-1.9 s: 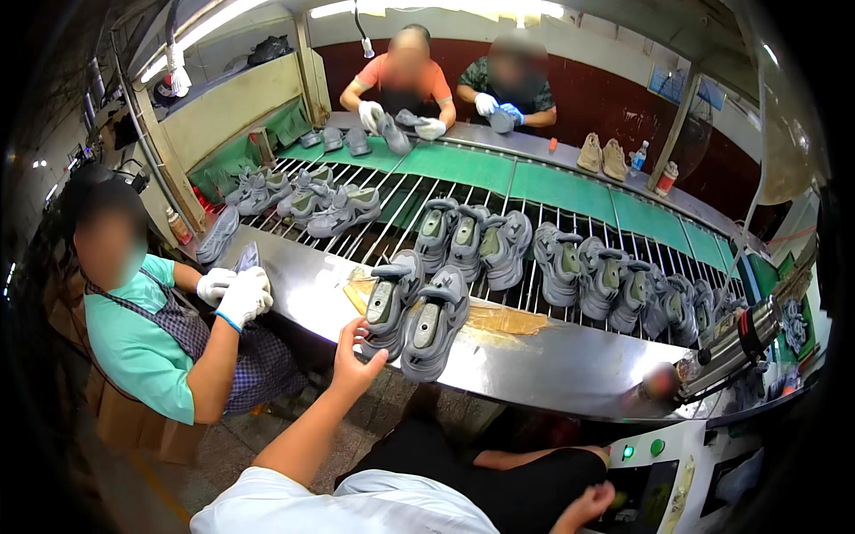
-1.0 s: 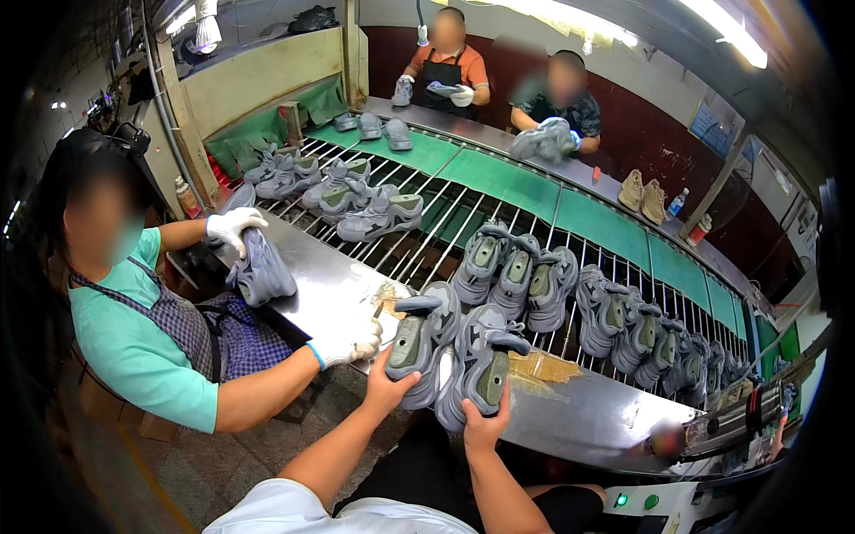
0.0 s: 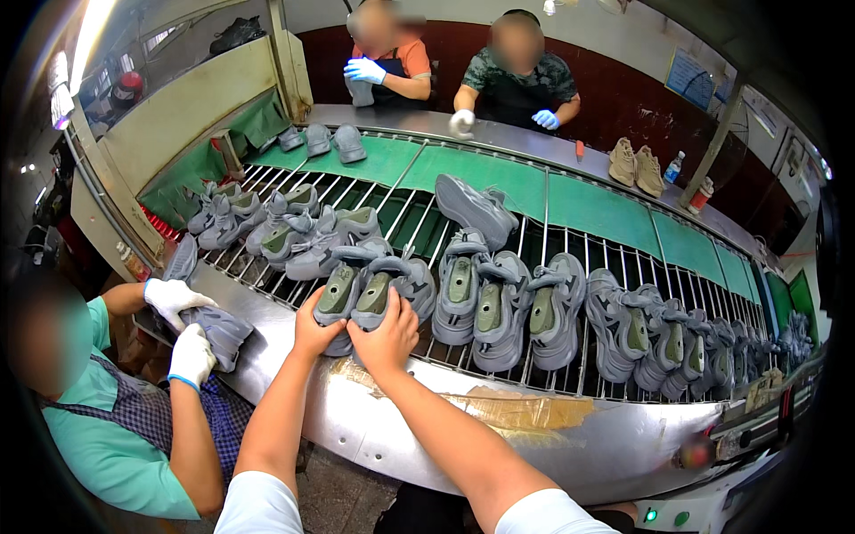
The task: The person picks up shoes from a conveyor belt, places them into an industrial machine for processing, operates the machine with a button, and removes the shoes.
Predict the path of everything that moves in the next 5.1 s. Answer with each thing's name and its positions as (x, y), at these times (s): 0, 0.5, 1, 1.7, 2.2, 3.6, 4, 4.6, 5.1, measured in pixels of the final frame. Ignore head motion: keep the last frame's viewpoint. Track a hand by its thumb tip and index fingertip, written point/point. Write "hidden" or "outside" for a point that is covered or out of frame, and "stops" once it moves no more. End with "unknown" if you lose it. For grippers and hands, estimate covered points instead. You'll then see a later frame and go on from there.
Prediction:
gray sneaker with green last: (342, 291) (359, 273) (359, 282) (360, 277) hidden hidden hidden hidden (375, 287)
gray sneaker with green last: (391, 294) (399, 290) (420, 294) stops
gray sneaker with green last: (474, 211) (474, 211) (455, 200) (499, 190) (707, 525) hidden hidden hidden hidden
left hand: (344, 321)/(331, 288) (364, 316)/(333, 290) (362, 337)/(331, 307) (355, 331)/(329, 304) (434, 374)/(429, 361) outside unknown
right hand: (353, 323)/(394, 289) (386, 322)/(409, 282) (460, 215)/(463, 184) (517, 213)/(503, 164) unknown

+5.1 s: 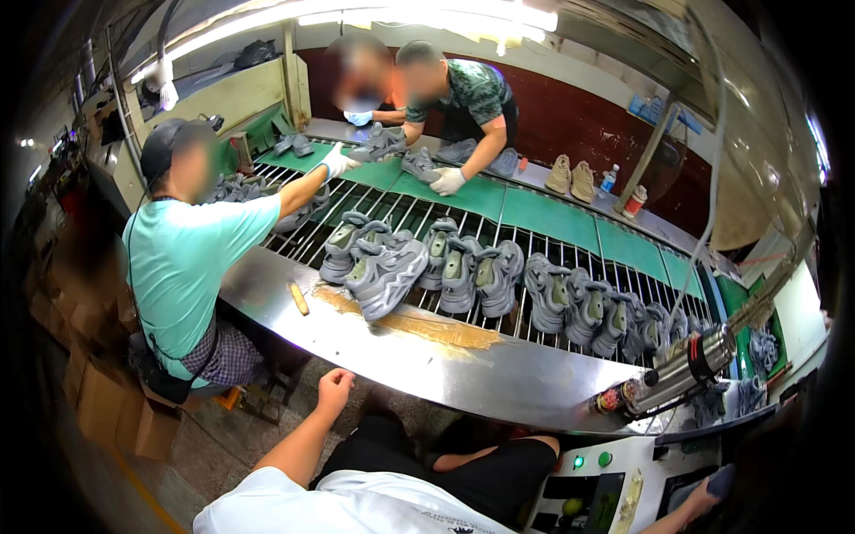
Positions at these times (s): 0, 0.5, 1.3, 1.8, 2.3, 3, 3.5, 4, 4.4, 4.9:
gray sneaker with green last: (345, 246) (345, 246) (345, 246) (345, 246) (345, 246) (345, 246) (345, 246) (345, 246) (345, 246) (374, 254)
gray sneaker with green last: (381, 248) (381, 248) (381, 248) (381, 248) (381, 248) (381, 248) (381, 248) (404, 265) (415, 233) (426, 254)
gray sneaker with green last: (704, 491) (618, 450) (312, 334) (342, 326) (354, 325) stops
gray sneaker with green last: (389, 278) (389, 278) (389, 285) (585, 457) (706, 496) (704, 479) hidden hidden hidden hidden
left hand: (351, 374)/(354, 377) (499, 450)/(524, 410) (282, 361)/(281, 336) (314, 344)/(305, 323) (413, 402)/(416, 401) (595, 451)/(595, 455) (430, 289)/(423, 273) (391, 255)/(392, 258) (402, 226)/(399, 223) (379, 233)/(368, 210)
right hand: (710, 479)/(719, 490) (596, 484)/(608, 459) (410, 288)/(399, 283) (607, 469)/(593, 440) (722, 481)/(730, 494) outside (513, 440)/(514, 442) (500, 381)/(502, 391) stops

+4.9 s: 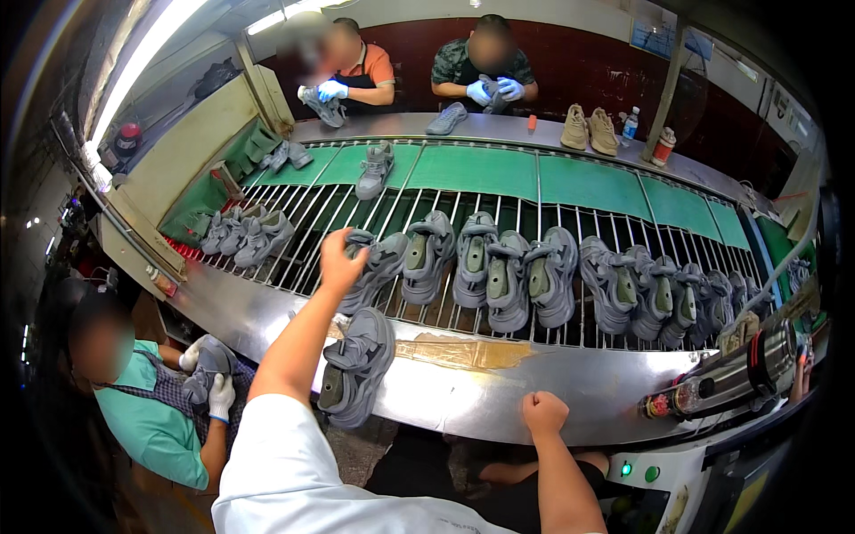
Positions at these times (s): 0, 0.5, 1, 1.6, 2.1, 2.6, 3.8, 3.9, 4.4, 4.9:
gray sneaker with green last: (370, 271) (373, 262) (393, 234) (394, 252) stops
gray sneaker with green last: (355, 366) (355, 366) (355, 366) (355, 366) (321, 358) (327, 247) (361, 252) stops
left hand: (366, 251)/(347, 228) (367, 275)/(347, 263) (382, 256)/(368, 240) (323, 374)/(321, 351) (296, 381)/(310, 370) (320, 258)/(312, 245) (479, 383)/(479, 381) (476, 383)/(477, 381) (497, 422)/(497, 413) outside/(598, 488)

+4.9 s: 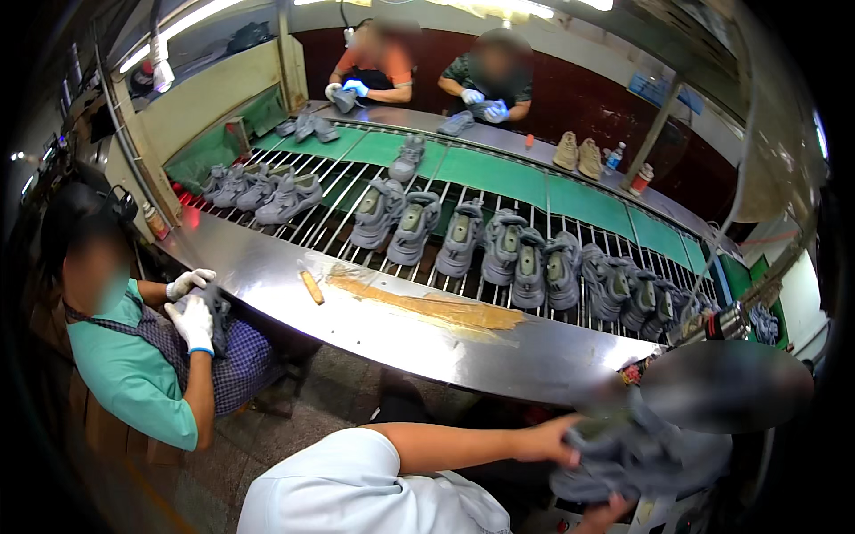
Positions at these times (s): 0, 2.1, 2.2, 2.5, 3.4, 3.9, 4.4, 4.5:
gray sneaker with green last: (639, 457) (355, 207) stops
left hand: (573, 463)/(596, 422) (399, 319)/(394, 320) (398, 318)/(393, 320) (410, 335)/(405, 338) (414, 338)/(408, 342) (427, 355)/(423, 357) (435, 411)/(433, 412) (478, 429)/(479, 424)
right hand: (610, 482)/(633, 457) (427, 461)/(422, 460) (429, 458)/(426, 455) (589, 464)/(587, 468) (629, 522)/(641, 517) (722, 444)/(732, 450) unknown

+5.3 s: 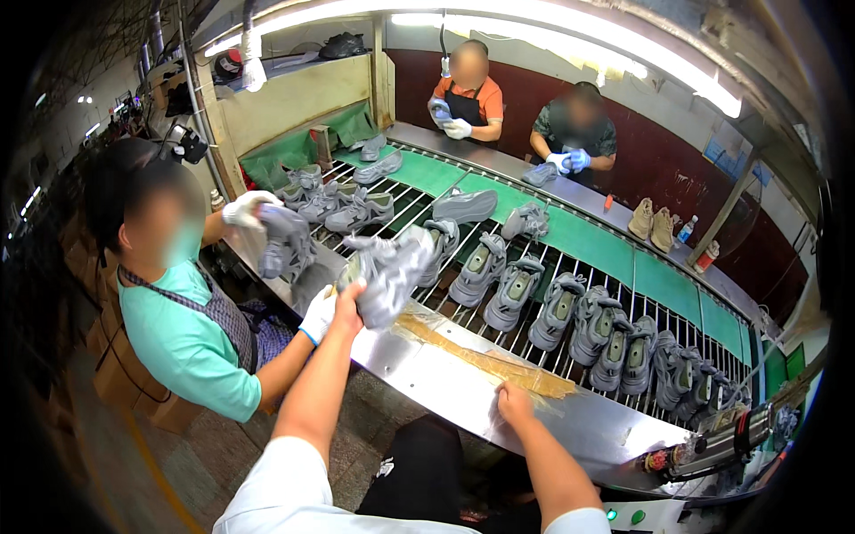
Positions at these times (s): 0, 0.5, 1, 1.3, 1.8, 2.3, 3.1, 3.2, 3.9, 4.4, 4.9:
gray sneaker with green last: (391, 275) (394, 239) (418, 247) stops
gray sneaker with green last: (465, 204) (465, 204) (465, 206) (461, 211) (475, 220) (475, 192) (607, 511) outside hidden hidden hidden
left hand: (362, 285)/(370, 282) (391, 251)/(380, 232) (473, 213)/(470, 196) (472, 216)/(473, 198) (480, 220)/(485, 205) (481, 197)/(465, 177) (573, 499)/(572, 513) (575, 528)/(571, 528) (535, 421)/(525, 421) (543, 454)/(537, 449) outside
right hand: (500, 393)/(499, 396) (497, 386)/(503, 389) (491, 382)/(499, 383) (487, 380)/(496, 381) (485, 377)/(494, 379) (483, 378)/(491, 381) outside/(618, 505) outside unknown

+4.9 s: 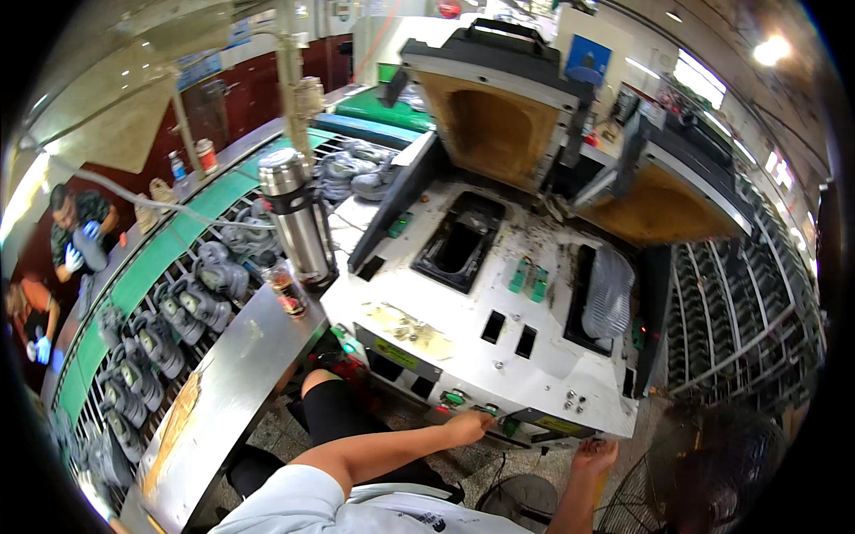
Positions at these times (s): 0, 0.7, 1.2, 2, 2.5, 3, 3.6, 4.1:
gray sneaker with green last: hidden (109, 462) (109, 462) (113, 465) (116, 454) (129, 446) (451, 271) (458, 225)
left hand: (489, 422)/(487, 422) (309, 458)/(306, 459) (302, 470)/(297, 473) (121, 478)/(126, 484) (113, 466)/(120, 459) (149, 489)/(151, 464) (298, 412)/(305, 404) (290, 402)/(297, 390)
right hand: (610, 444)/(599, 444) (315, 444)/(307, 459) (313, 456)/(309, 468) (365, 417)/(366, 426) (346, 427)/(351, 439) (238, 469)/(226, 430) (488, 265)/(492, 249) (453, 209)/(490, 203)

